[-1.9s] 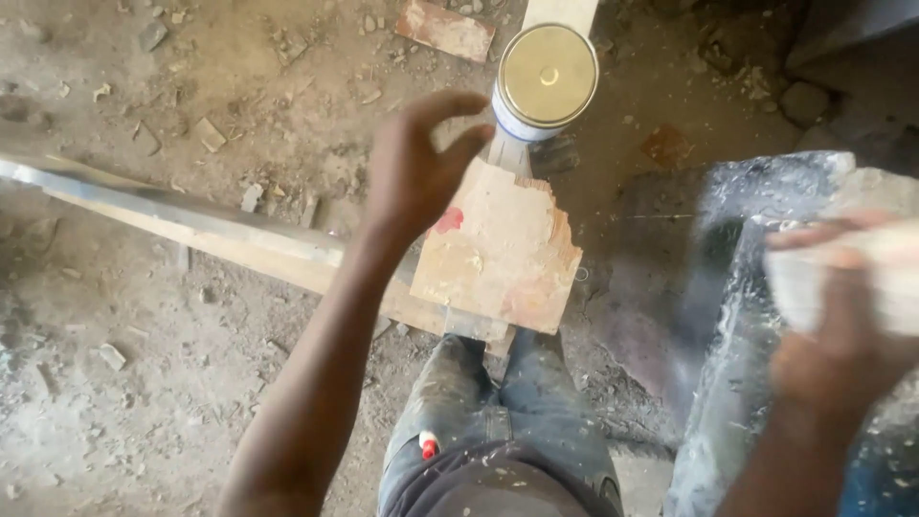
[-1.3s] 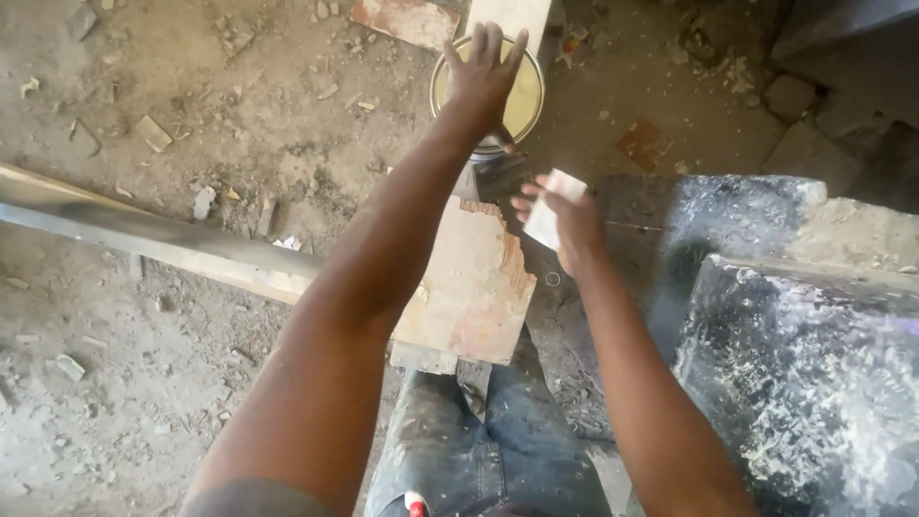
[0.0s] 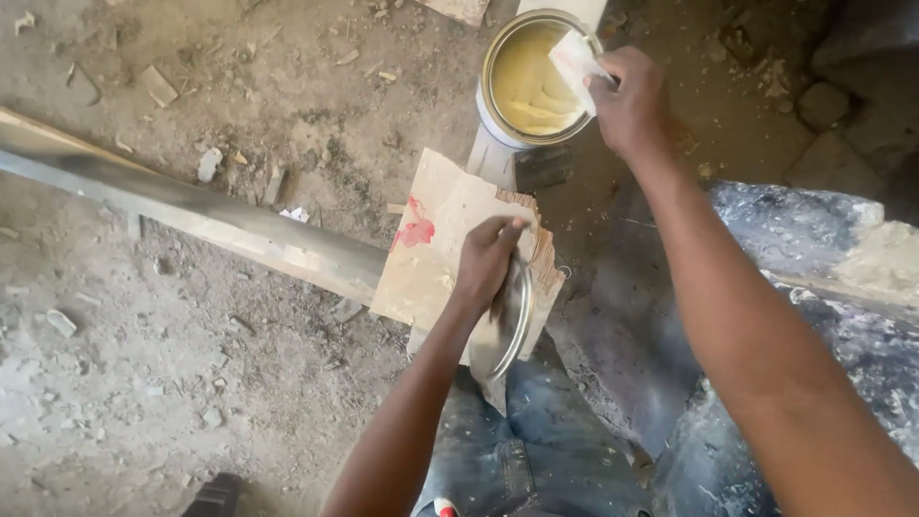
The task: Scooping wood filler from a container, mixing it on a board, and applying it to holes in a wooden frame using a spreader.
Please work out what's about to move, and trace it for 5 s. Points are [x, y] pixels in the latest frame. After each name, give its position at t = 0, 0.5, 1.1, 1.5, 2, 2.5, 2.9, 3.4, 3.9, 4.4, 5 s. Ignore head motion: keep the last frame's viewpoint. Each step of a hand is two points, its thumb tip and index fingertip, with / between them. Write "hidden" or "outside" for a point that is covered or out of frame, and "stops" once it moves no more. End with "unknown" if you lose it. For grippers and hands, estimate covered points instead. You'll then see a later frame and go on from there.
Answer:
round metal can lid: [501, 316] [529, 215] [519, 213] [514, 215] [519, 211] [536, 212] [541, 210] [490, 235] [386, 415] [371, 387] [378, 372]
small plastic spreader: [580, 69] [528, 62] [519, 94] [528, 104] [563, 47] [532, 101] [546, 113] [586, 80] [545, 308] [504, 318] [432, 276]
left hand: [516, 218]/[519, 234] [510, 133]/[502, 164] [506, 136]/[496, 165] [508, 135]/[497, 166] [514, 130]/[511, 167] [508, 129]/[520, 149] [509, 133]/[525, 141] [507, 148]/[519, 158] [400, 343]/[410, 358] [381, 306]/[392, 307] [380, 295]/[396, 298]
right hand: [590, 75]/[609, 79] [564, 44]/[552, 84] [542, 96]/[517, 90] [541, 108]/[529, 103] [560, 58]/[553, 56] [550, 76]/[530, 92] [548, 104]/[536, 103] [592, 72]/[578, 62] [548, 316]/[549, 290] [504, 328]/[509, 300] [432, 295]/[418, 282]

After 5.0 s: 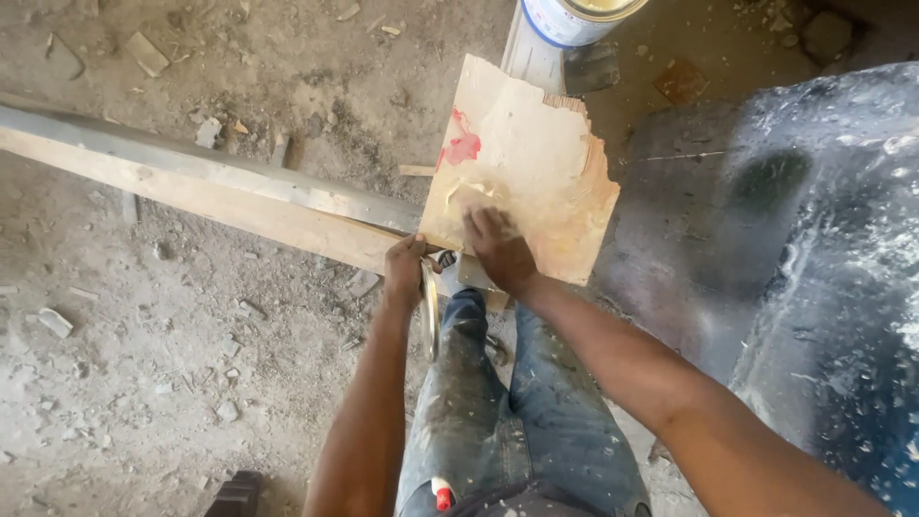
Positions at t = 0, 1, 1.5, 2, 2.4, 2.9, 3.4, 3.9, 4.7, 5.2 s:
round metal can lid: [429, 309] [420, 304] [436, 327] [491, 321] [567, 142] [564, 136] [442, 283] [421, 313] [424, 213] outside
small plastic spreader: [477, 205] [554, 201] outside outside outside [562, 7] [601, 59] [468, 229] [606, 233] [586, 220]
left hand: [419, 235]/[434, 240] [417, 242]/[430, 244] [398, 255]/[409, 258] [445, 235]/[462, 236] [555, 34]/[542, 40] [552, 38]/[537, 40] [440, 163]/[445, 170] [415, 240]/[424, 245] [334, 178]/[366, 192] outside
right hand: [477, 227]/[462, 212] [568, 212]/[563, 195] outside outside outside [570, 2]/outside [619, 29]/[604, 33] [483, 250]/[474, 244] [618, 239]/[612, 242] [589, 221]/[591, 222]

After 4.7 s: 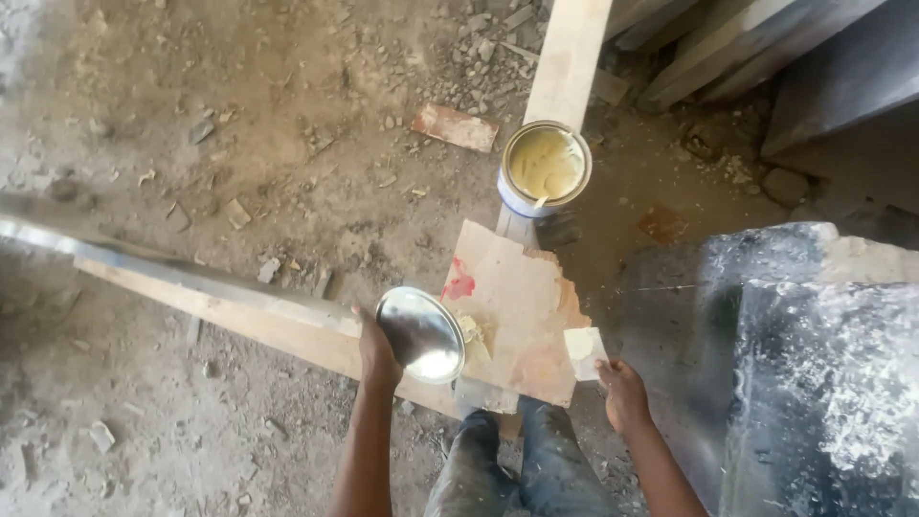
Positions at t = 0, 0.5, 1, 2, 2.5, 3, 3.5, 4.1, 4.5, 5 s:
round metal can lid: [421, 335] [534, 173] [531, 170] [532, 180] stops
small plastic spreader: [586, 353] [560, 344] [558, 352] [495, 307] [405, 293] [384, 273] [415, 313] [497, 378] [517, 382] [526, 370]
plywood mixing board: [511, 313] [511, 313] [511, 313] [422, 289] [333, 258] [277, 257] [377, 233] [466, 308] [502, 324] [502, 316]
small red tube cap: [434, 489] [434, 489] [434, 489] [434, 489] [434, 489] [434, 489] [434, 489] [434, 489] outside [327, 464]
left hand: [354, 309]/[380, 318] [487, 154]/[500, 166] [510, 157]/[498, 142] [421, 406]/[436, 402] [339, 347]/[342, 339] [256, 344]/[261, 333] [334, 327]/[326, 329] [409, 398]/[405, 389] outside/[311, 507] outside/[306, 498]
right hand: [596, 359]/[593, 362] [565, 343]/[567, 344] [572, 350]/[566, 349] [508, 314]/[510, 314] [401, 304]/[409, 303] [376, 278]/[386, 274] [431, 333]/[437, 322] [519, 371]/[527, 361] [544, 385]/[551, 381] [553, 369]/[553, 373]

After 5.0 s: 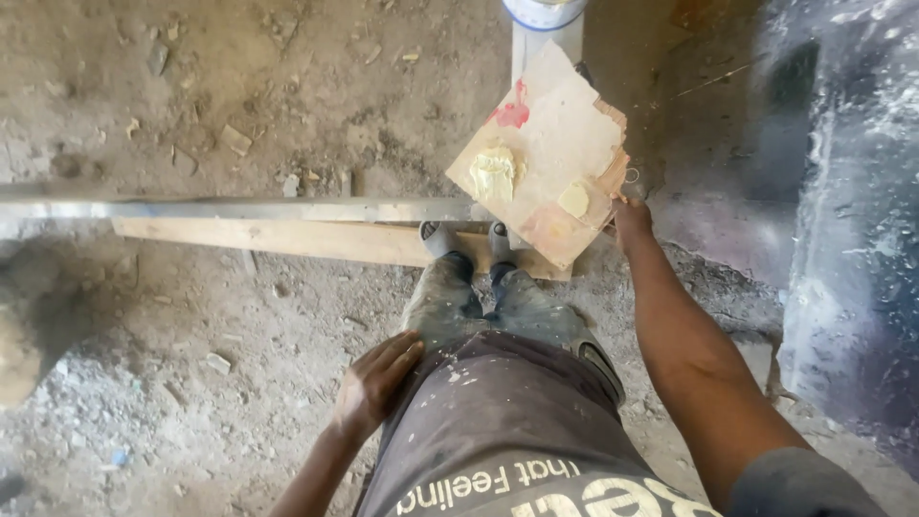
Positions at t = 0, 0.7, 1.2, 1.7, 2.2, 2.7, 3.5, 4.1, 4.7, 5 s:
white hardener tube: hidden [488, 217] [526, 214] [529, 154] [525, 153] [522, 163] [533, 135] [541, 116] stops
small red tube cap: [432, 314] [478, 204] [512, 168] [516, 132] [515, 131] hidden hidden hidden hidden hidden
left hand: [422, 363]/[422, 347] [484, 206]/[486, 194] [520, 171]/[547, 161] [530, 142]/[523, 102] [517, 137]/[518, 92] [474, 121]/[477, 132] [509, 149]/[518, 153] [498, 162]/[506, 174] [495, 163]/[504, 166] [491, 168]/[500, 171]
right hand: [611, 192]/[611, 197] [484, 235]/[469, 204] [513, 205]/[490, 212] [506, 172]/[521, 162] [506, 166]/[513, 160] [514, 147]/[510, 167] [525, 119]/[526, 148] [544, 121]/[552, 131] stops

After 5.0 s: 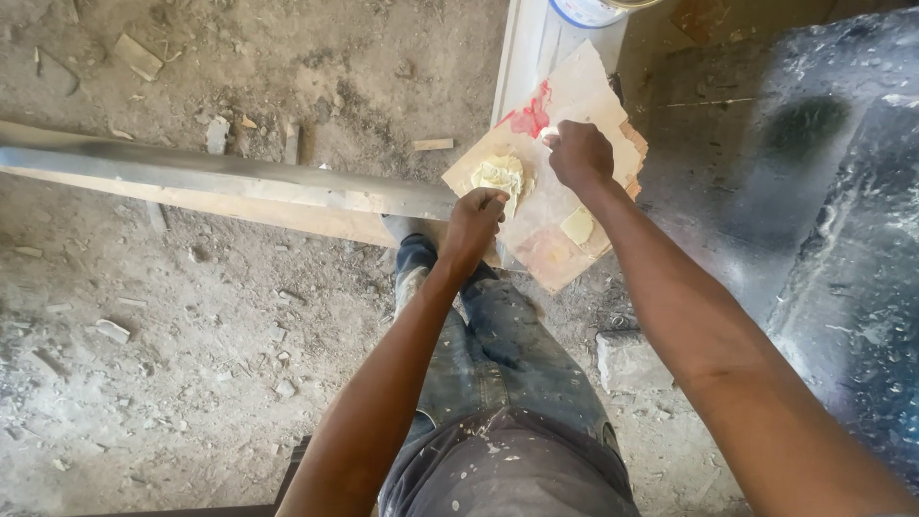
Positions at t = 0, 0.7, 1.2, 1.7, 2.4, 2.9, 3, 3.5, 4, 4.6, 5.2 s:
white hardener tube: [549, 135] [557, 128] [551, 125] [549, 125] [552, 123] [551, 126] [550, 126] [553, 141] [546, 152] [540, 155] [534, 164]
left hand: [501, 196]/[507, 197] [482, 200]/[488, 198] [477, 205]/[483, 204] [469, 207]/[475, 206] [466, 215]/[474, 207] [460, 227]/[472, 216] [460, 230]/[471, 218] [514, 171]/[517, 169] [557, 155]/[540, 153] [545, 147]/[532, 159] [540, 153]/[528, 158]
right hand: [556, 137]/[561, 140] [556, 130]/[561, 131] [558, 123]/[567, 135] [556, 125]/[565, 136] [555, 126]/[564, 136] [547, 134]/[564, 137] [548, 132]/[564, 137] [569, 121]/[545, 129] [551, 146]/[546, 144] [543, 143]/[538, 151] [543, 142]/[539, 155]

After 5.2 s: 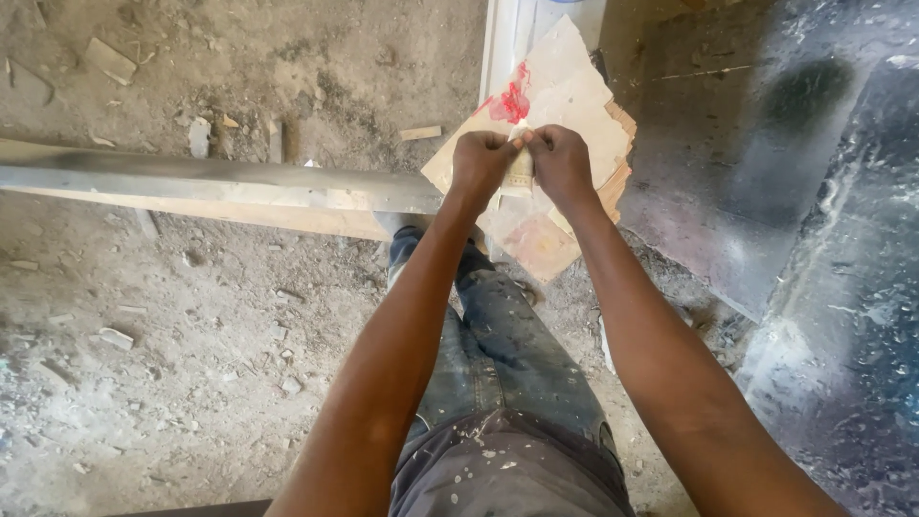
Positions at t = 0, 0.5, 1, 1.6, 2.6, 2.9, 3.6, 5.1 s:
white hardener tube: [520, 155] [518, 156] [513, 152] [513, 149] [508, 148] [507, 148] [524, 184] [515, 157]
left hand: [526, 144]/[514, 149] [518, 136]/[512, 147] [515, 130]/[508, 145] [515, 134]/[507, 144] [507, 134]/[504, 148] [504, 137]/[501, 148] [531, 175]/[520, 182] [515, 139]/[510, 160]
right hand: [528, 132]/[525, 145] [529, 125]/[522, 138] [519, 126]/[518, 146] [520, 130]/[517, 149] [513, 124]/[520, 151] [513, 130]/[517, 154] [536, 173]/[525, 173] [516, 130]/[516, 141]

